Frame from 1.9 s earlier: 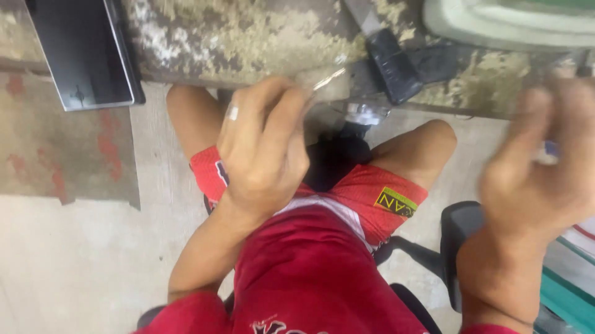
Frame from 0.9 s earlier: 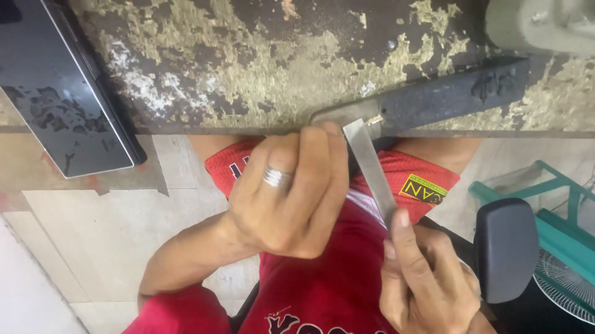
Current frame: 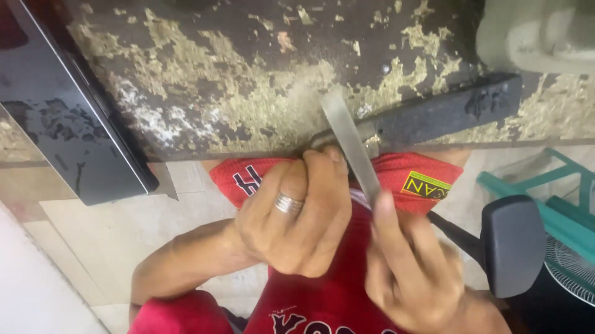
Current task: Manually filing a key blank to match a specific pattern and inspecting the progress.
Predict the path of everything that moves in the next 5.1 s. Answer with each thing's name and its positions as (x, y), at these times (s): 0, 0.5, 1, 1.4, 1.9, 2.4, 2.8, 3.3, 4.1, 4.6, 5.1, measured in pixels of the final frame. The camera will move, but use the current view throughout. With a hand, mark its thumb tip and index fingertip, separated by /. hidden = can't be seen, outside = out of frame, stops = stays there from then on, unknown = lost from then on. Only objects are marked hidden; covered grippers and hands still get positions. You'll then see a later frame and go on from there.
brass key blank: (370, 142) (350, 152) (351, 153) (349, 154) (372, 137) (349, 156) (358, 153) (359, 152) (356, 155) (377, 142) (347, 141)
flat metal file with black handle: (369, 184) (361, 153) (374, 159) (380, 163) (377, 192) (368, 147) (383, 109) (401, 121) (359, 120) (372, 203) (389, 156)
left hand: (335, 147)/(335, 160) (337, 149)/(336, 159) (333, 145)/(334, 155) (336, 146)/(337, 152) (333, 145)/(336, 151) (334, 151)/(335, 150) (335, 149)/(336, 152) (328, 169)/(330, 151) (330, 165)/(331, 152) (338, 164)/(330, 152) (286, 167)/(321, 154)
right hand: (388, 223)/(385, 199) (393, 205)/(380, 173) (390, 216)/(386, 182) (392, 211)/(397, 180) (394, 226)/(394, 202) (391, 198)/(388, 164) (398, 174)/(402, 140) (411, 180)/(421, 149) (381, 190)/(385, 152) (386, 232)/(399, 217) (397, 198)/(408, 170)

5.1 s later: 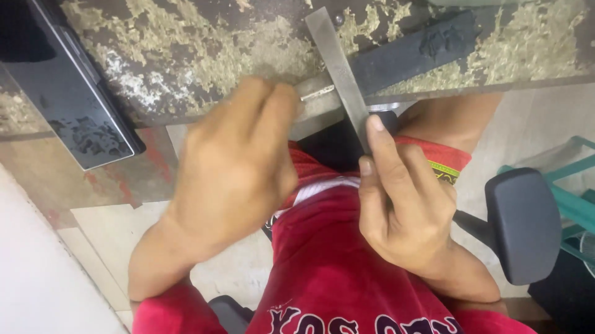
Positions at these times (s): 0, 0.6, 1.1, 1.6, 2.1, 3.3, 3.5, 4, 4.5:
brass key blank: (311, 95) (300, 103) (297, 107) (297, 105) (316, 96) (309, 92) (295, 109) (302, 109) (307, 107)
flat metal file with black handle: (357, 111) (354, 128) (357, 127) (363, 130) (355, 168) (344, 160) (323, 105) (345, 148) (350, 89)
left hand: (258, 123)/(287, 108) (285, 116)/(287, 102) (290, 133)/(285, 111) (276, 121)/(281, 104) (285, 116)/(288, 111) (286, 112)/(285, 106) stops
right hand: (373, 158)/(377, 125) (372, 167)/(374, 139) (374, 168)/(376, 143) (377, 170)/(381, 145) (370, 196)/(372, 163) (357, 179)/(357, 151) (349, 154)/(349, 119) (357, 174)/(364, 173) (364, 145)/(367, 111)

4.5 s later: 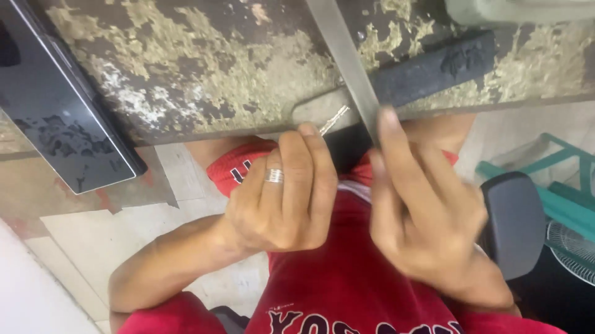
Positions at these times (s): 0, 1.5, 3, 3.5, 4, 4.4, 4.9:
brass key blank: (330, 124) (330, 119) (314, 113) (329, 189) (359, 217) (414, 227) (402, 248)
flat metal file with black handle: (364, 98) (360, 95) (492, 71) (509, 97) stops
key with black head: hidden hidden hidden hidden hidden (432, 209) (409, 227)
left hand: (310, 128)/(306, 126) (307, 151)/(305, 121) (302, 127)/(296, 133) (322, 181)/(331, 180) (360, 206)/(367, 207) (409, 222)/(416, 222) (398, 238)/(406, 241)
right hand: (381, 157)/(388, 125) (370, 154)/(381, 117) (417, 49)/(438, 15) unknown

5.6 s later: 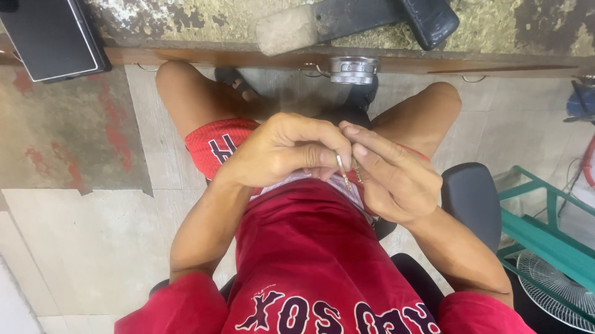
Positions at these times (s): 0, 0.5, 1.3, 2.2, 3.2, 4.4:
brass key blank: (343, 171) (345, 158) (355, 156) (340, 140) stops
key with black head: (358, 172) (360, 159) (366, 148) (357, 142) stops
left hand: (340, 160)/(347, 164) (341, 149)/(348, 152) (336, 132)/(356, 143) (335, 132)/(348, 135) stops
right hand: (364, 148)/(358, 146) (365, 140)/(356, 137) (356, 136)/(356, 127) (356, 131)/(352, 130) (353, 137)/(354, 129) (351, 138)/(351, 130)

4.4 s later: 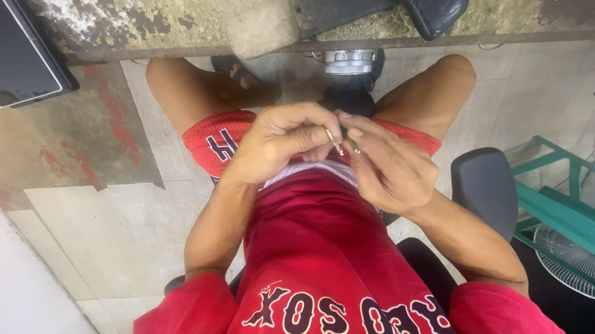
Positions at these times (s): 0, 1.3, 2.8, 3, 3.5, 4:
brass key blank: (334, 141) (347, 141) (355, 157) (354, 155) (345, 123) (352, 120)
key with black head: (352, 146) (366, 141) (370, 145) (370, 144) (459, 85) (366, 139)
right hand: (349, 138)/(347, 130) (352, 132)/(356, 124) (354, 139)/(360, 131) (354, 139)/(358, 129) (452, 93)/(465, 84) (367, 154)/(380, 127)

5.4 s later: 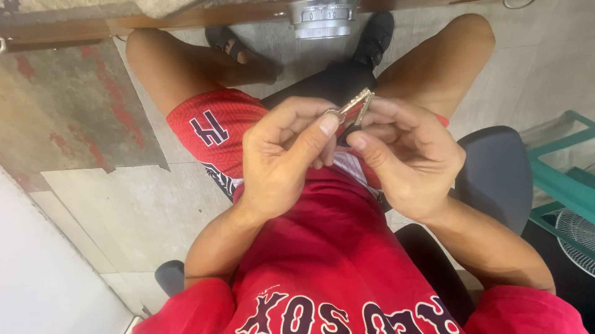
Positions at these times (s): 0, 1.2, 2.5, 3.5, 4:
brass key blank: (348, 106) (345, 97) (372, 107) (359, 93) (342, 88)
key with black head: (359, 117) (368, 110) (393, 106) (380, 105) (436, 73)
left hand: (329, 123)/(338, 118) (329, 115)/(327, 100) (346, 127)/(347, 108) (341, 112)/(339, 99) (321, 100)/(326, 105)
right hand: (357, 142)/(374, 104) (365, 134)/(389, 100) (370, 123)/(374, 110) (366, 126)/(373, 103) (422, 97)/(442, 75)

